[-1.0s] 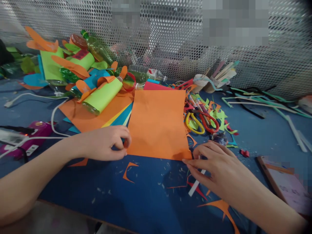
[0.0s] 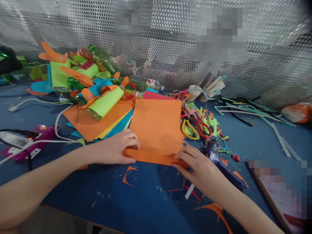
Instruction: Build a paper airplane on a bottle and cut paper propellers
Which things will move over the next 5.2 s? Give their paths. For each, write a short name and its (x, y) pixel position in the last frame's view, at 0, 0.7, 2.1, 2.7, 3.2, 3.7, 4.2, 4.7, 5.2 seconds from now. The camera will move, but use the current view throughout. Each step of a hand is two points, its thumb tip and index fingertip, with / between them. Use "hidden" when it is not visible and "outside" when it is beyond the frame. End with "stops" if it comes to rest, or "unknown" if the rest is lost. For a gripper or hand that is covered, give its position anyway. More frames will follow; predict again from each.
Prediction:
large orange paper sheet: (156, 131) (178, 111) (170, 120) (158, 111) (153, 111) (144, 105) (142, 103) (142, 89) (145, 92)
scissors with yellow and red handles: (192, 122) (192, 122) (192, 122) (192, 122) (192, 122) (192, 122) (207, 123) (190, 157) (184, 161)
left hand: (136, 161)/(137, 152) (114, 117)/(113, 103) (177, 145)/(180, 131) (167, 129)/(167, 119) (163, 128)/(161, 117) (154, 122)/(152, 113) (153, 120)/(151, 111) (147, 101)/(145, 93) (154, 108)/(153, 98)
right hand: (177, 162)/(175, 163) (211, 145)/(215, 141) (197, 141)/(196, 131) (180, 132)/(181, 121) (179, 124)/(179, 115) (192, 128)/(199, 129) (206, 123)/(212, 124) (202, 141)/(176, 159) (188, 149)/(170, 169)

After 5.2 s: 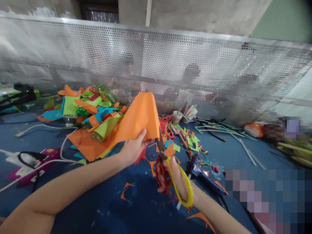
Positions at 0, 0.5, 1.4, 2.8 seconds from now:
large orange paper sheet: (140, 119) (141, 123) (140, 125) (141, 125)
left hand: (147, 130)/(145, 123) (151, 135)/(151, 129) (153, 136)/(154, 132) (152, 136)/(155, 136)
right hand: (168, 156)/(160, 175) (168, 158)/(160, 174) (172, 160)/(162, 174) (169, 159)/(167, 175)

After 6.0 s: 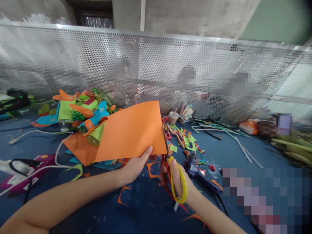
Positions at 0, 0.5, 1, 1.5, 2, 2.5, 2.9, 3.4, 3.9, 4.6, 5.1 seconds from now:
large orange paper sheet: (133, 133) (138, 136) (141, 139) (142, 140) (144, 140) (145, 142) (150, 137) (144, 141) (144, 138) (146, 146) (146, 146)
scissors with yellow and red handles: (170, 162) (172, 162) (174, 162) (175, 161) (175, 161) (174, 161) (179, 156) (173, 161) (179, 159) stops
left hand: (150, 148)/(154, 149) (154, 153)/(157, 154) (156, 156)/(162, 164) (155, 157)/(159, 163) (154, 157)/(159, 162) (155, 156)/(159, 166) (174, 208)/(163, 217) (161, 111)/(156, 113) (166, 110)/(167, 110) (172, 118)/(174, 117) (170, 119)/(172, 119)

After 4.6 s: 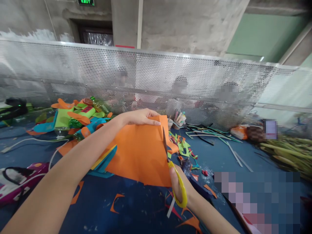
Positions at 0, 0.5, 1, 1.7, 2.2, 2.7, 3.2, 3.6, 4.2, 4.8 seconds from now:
large orange paper sheet: (139, 151) (139, 151) (139, 152) (139, 152) (140, 153) (143, 160) (143, 161) (143, 162) (143, 163) (144, 167)
left hand: (162, 125)/(165, 124) (160, 126)/(163, 126) (160, 126)/(163, 126) (160, 125)/(163, 125) (156, 127)/(163, 123) (158, 137)/(168, 130) (157, 138)/(167, 131) (158, 139)/(167, 131) (157, 139)/(166, 131) (158, 143)/(167, 134)

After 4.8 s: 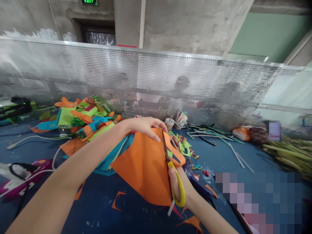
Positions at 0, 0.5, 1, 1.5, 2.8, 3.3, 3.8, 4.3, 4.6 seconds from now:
large orange paper sheet: (145, 166) (145, 166) (145, 167) (144, 170) (140, 155) (108, 94) (100, 118) (109, 118) (109, 118)
scissors with yellow and red handles: (170, 164) (170, 165) (170, 165) (169, 165) (173, 157) (175, 148) (169, 149) stops
orange paper strip: (178, 154) (178, 154) (181, 148) (180, 149) (164, 127) (124, 68) (134, 123) (160, 165) (154, 174)
left hand: (159, 142)/(168, 133) (160, 143)/(169, 134) (158, 142)/(167, 132) (158, 144)/(167, 134) (146, 125)/(152, 115) (112, 79)/(112, 66) (132, 126)/(135, 121) (155, 143)/(155, 138) (150, 148)/(149, 145)
right hand: (168, 164)/(159, 157) (167, 162)/(160, 154) (167, 162)/(165, 175) (169, 164)/(156, 160) (166, 159)/(170, 168) (175, 153)/(179, 153) (169, 153)/(168, 152) (166, 161)/(163, 155) (160, 178)/(151, 175)

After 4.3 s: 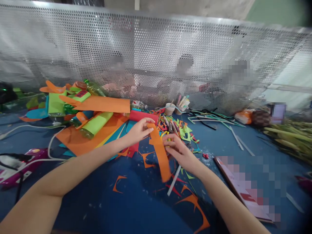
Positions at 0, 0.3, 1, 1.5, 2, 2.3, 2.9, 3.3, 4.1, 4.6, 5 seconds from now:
orange paper strip: (160, 151) (153, 160) (149, 152) (155, 147) (155, 149) (154, 152) (158, 146) (159, 144) (154, 165) (155, 165) (157, 165)
left hand: (154, 129)/(155, 123) (150, 134)/(148, 131) (148, 133)/(149, 131) (153, 141)/(156, 143) (155, 146)/(156, 142) (155, 149)/(156, 144) (156, 154)/(158, 146) (154, 143)/(155, 136) (154, 154)/(155, 152) (156, 156)/(156, 155) (158, 160)/(159, 157)
right hand: (167, 147)/(164, 141) (160, 163)/(151, 161) (154, 157)/(154, 158) (158, 148)/(162, 143) (158, 148)/(162, 142) (161, 145)/(161, 145) (165, 141)/(165, 142) (167, 141)/(166, 138) (171, 144)/(169, 144) (173, 137)/(171, 136) (163, 123)/(165, 120)

